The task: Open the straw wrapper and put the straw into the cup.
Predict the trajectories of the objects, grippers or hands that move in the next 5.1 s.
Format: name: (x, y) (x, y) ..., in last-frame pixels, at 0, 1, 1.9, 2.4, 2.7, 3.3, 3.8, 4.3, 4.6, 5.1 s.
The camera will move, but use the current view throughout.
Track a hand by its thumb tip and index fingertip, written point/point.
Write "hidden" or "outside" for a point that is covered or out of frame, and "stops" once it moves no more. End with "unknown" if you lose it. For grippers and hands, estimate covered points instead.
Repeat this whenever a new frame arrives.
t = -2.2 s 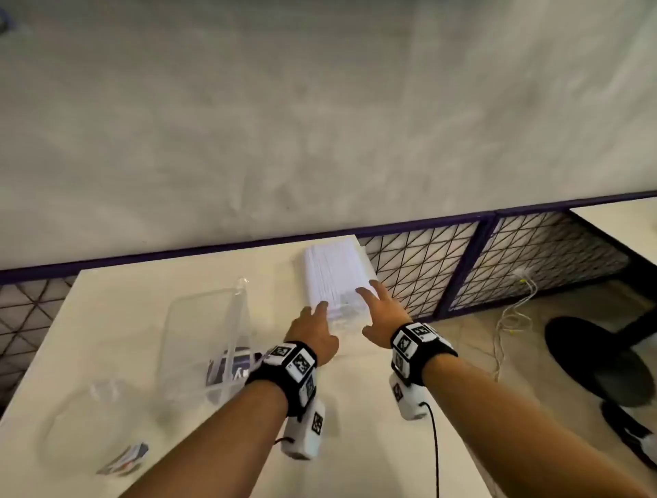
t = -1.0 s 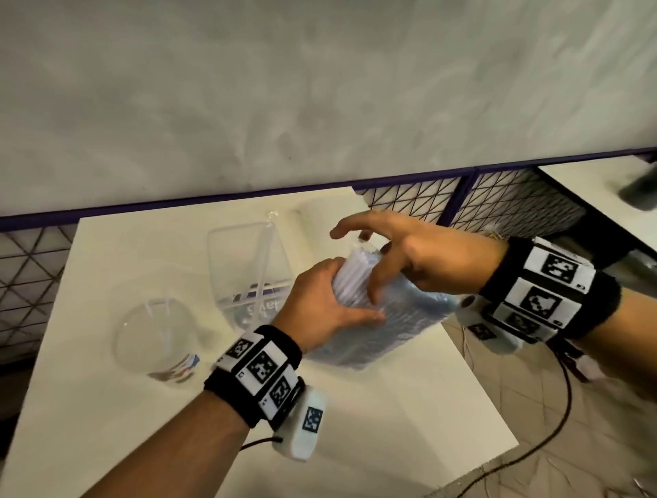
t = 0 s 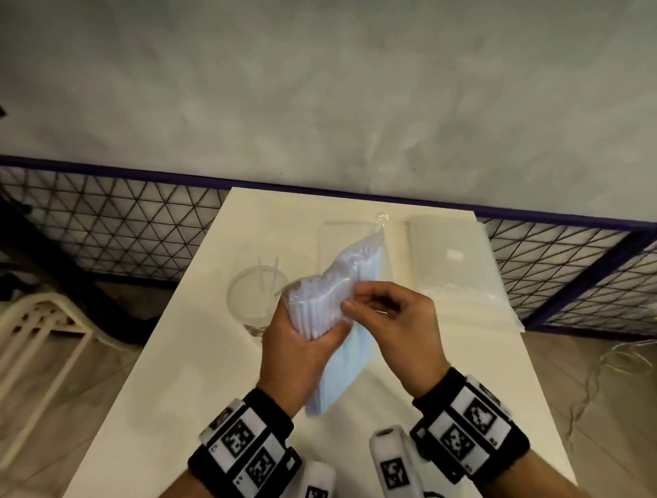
plastic pack of pale blue straws: (337, 318) (315, 318) (309, 334) (298, 333) (327, 340) (332, 367) (311, 329) (302, 319) (306, 306) (304, 306)
left hand: (351, 324)/(322, 291) (317, 339)/(299, 297) (324, 339)/(296, 297) (288, 374)/(296, 302) (292, 373)/(314, 313) (313, 330)/(304, 287) (314, 308)/(303, 280) (311, 315)/(292, 282) (315, 320)/(298, 285) (308, 317)/(294, 291)
right hand: (346, 306)/(354, 290) (351, 314)/(361, 306) (331, 308)/(328, 327) (326, 346)/(314, 311) (307, 349)/(331, 302) (364, 305)/(357, 286) (321, 327)/(335, 302) (320, 319)/(324, 311) (336, 295)/(334, 288) (345, 292)/(338, 302)

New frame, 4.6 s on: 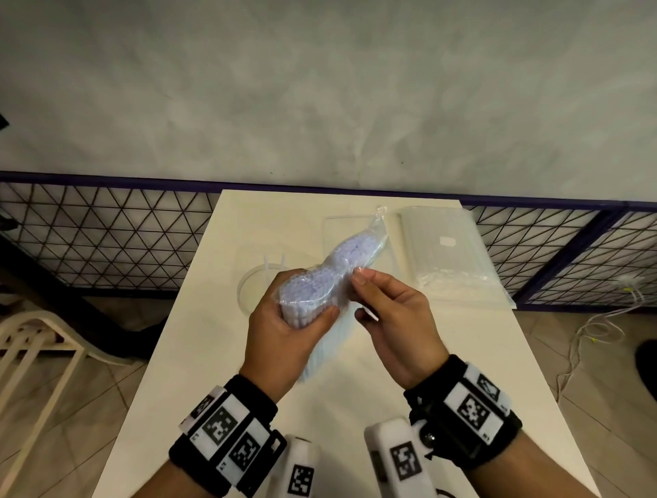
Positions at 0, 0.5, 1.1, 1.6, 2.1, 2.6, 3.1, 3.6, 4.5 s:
plastic pack of pale blue straws: (326, 296) (324, 296) (345, 356) (342, 372) (346, 391) (346, 392) (347, 364) stops
left hand: (340, 307)/(320, 275) (331, 305)/(316, 281) (333, 376)/(332, 334) (315, 346)/(320, 331) (306, 352)/(302, 344) (318, 433)/(326, 358) (332, 396)/(327, 345) (329, 404)/(322, 347) (354, 417)/(333, 337)
right hand: (356, 282)/(353, 276) (364, 279)/(358, 289) (373, 321)/(347, 322) (386, 323)/(357, 323) (387, 360)/(362, 359) (395, 419)/(355, 350) (357, 395)/(363, 339) (351, 397)/(357, 364) (348, 406)/(356, 374)

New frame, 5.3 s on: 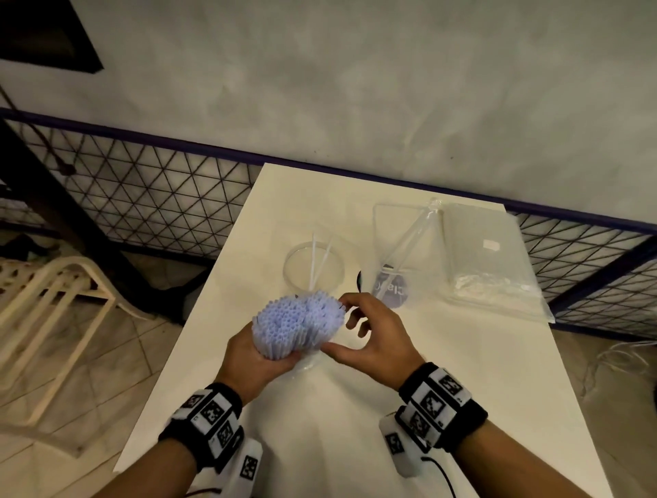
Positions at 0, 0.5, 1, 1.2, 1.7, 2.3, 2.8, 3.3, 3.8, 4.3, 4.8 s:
plastic pack of pale blue straws: (298, 331) (290, 334) (275, 333) stops
small bunch of pale blue straws: hidden (327, 326) (313, 310) (312, 305) (307, 297) (311, 291) (334, 218) (317, 241) (305, 256) stops
left hand: (305, 359)/(284, 325) (295, 363)/(281, 330) (282, 362)/(266, 330) (283, 363)/(267, 330) (283, 361)/(266, 330) (285, 363)/(268, 332) (282, 362)/(269, 334) (282, 364)/(267, 333) stops
right hand: (321, 347)/(335, 307) (318, 336)/(323, 326) (312, 307)/(314, 301) (311, 305)/(313, 296) (311, 286)/(312, 281) (306, 267)/(325, 276) (350, 173)/(349, 180) (316, 213)/(329, 219) (332, 229)/(317, 218) (305, 330)/(303, 307) (296, 327)/(293, 306)

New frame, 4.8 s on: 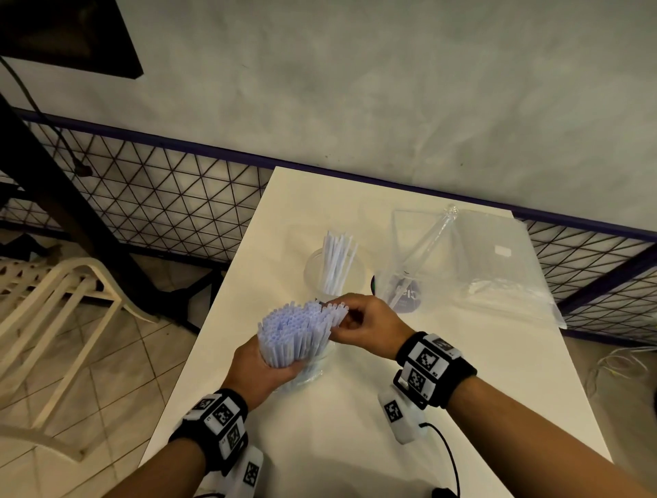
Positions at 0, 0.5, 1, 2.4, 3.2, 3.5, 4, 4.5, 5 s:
small bunch of pale blue straws: (334, 316) (337, 316) (342, 303) (344, 254) hidden hidden hidden hidden hidden
right hand: (323, 331)/(318, 310) (326, 312)/(331, 303) (338, 291)/(335, 280) (330, 235)/(342, 225) (333, 334)/(326, 311) (324, 334)/(320, 313) (321, 330)/(318, 314) (320, 334)/(312, 319) (324, 327)/(317, 320)

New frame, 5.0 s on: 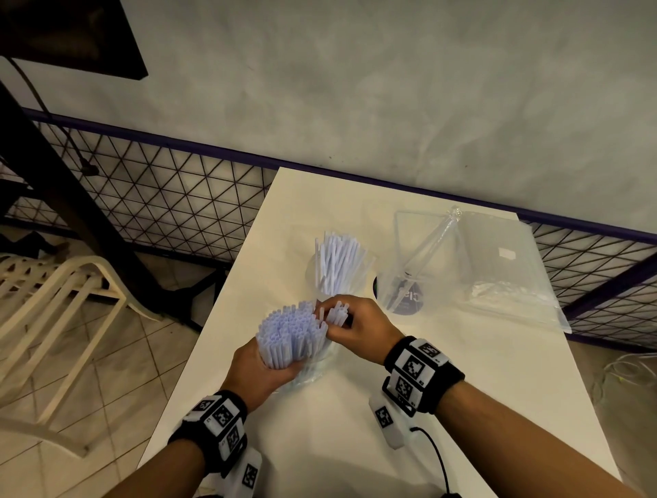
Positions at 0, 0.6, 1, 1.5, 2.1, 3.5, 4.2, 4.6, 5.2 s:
small bunch of pale blue straws: (334, 320) (366, 241) (351, 245) hidden hidden hidden hidden hidden hidden
small bunch of pale blue straws: hidden hidden hidden hidden hidden (337, 318) (362, 259) (376, 228) hidden
right hand: (325, 327)/(317, 320) (367, 220)/(366, 220) (344, 233)/(348, 224) (317, 263)/(309, 227) (312, 236)/(303, 231) (330, 323)/(329, 319) (365, 232)/(371, 232) (380, 201)/(388, 203) (327, 268)/(333, 230)

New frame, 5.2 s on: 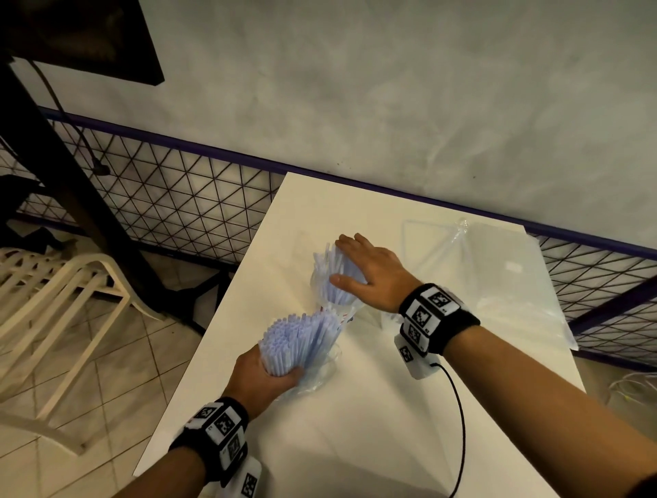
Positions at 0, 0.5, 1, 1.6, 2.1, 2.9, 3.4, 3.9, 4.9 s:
small bunch of pale blue straws: hidden hidden hidden (333, 332) (336, 333) (358, 297) (369, 258) (346, 277) hidden
right hand: (333, 276)/(340, 238) (313, 254)/(310, 222) (317, 267)/(307, 247) (323, 348)/(328, 322) (323, 339)/(330, 337) (357, 282)/(360, 277) (372, 232)/(377, 234) (339, 256)/(344, 234) (317, 327)/(312, 296)

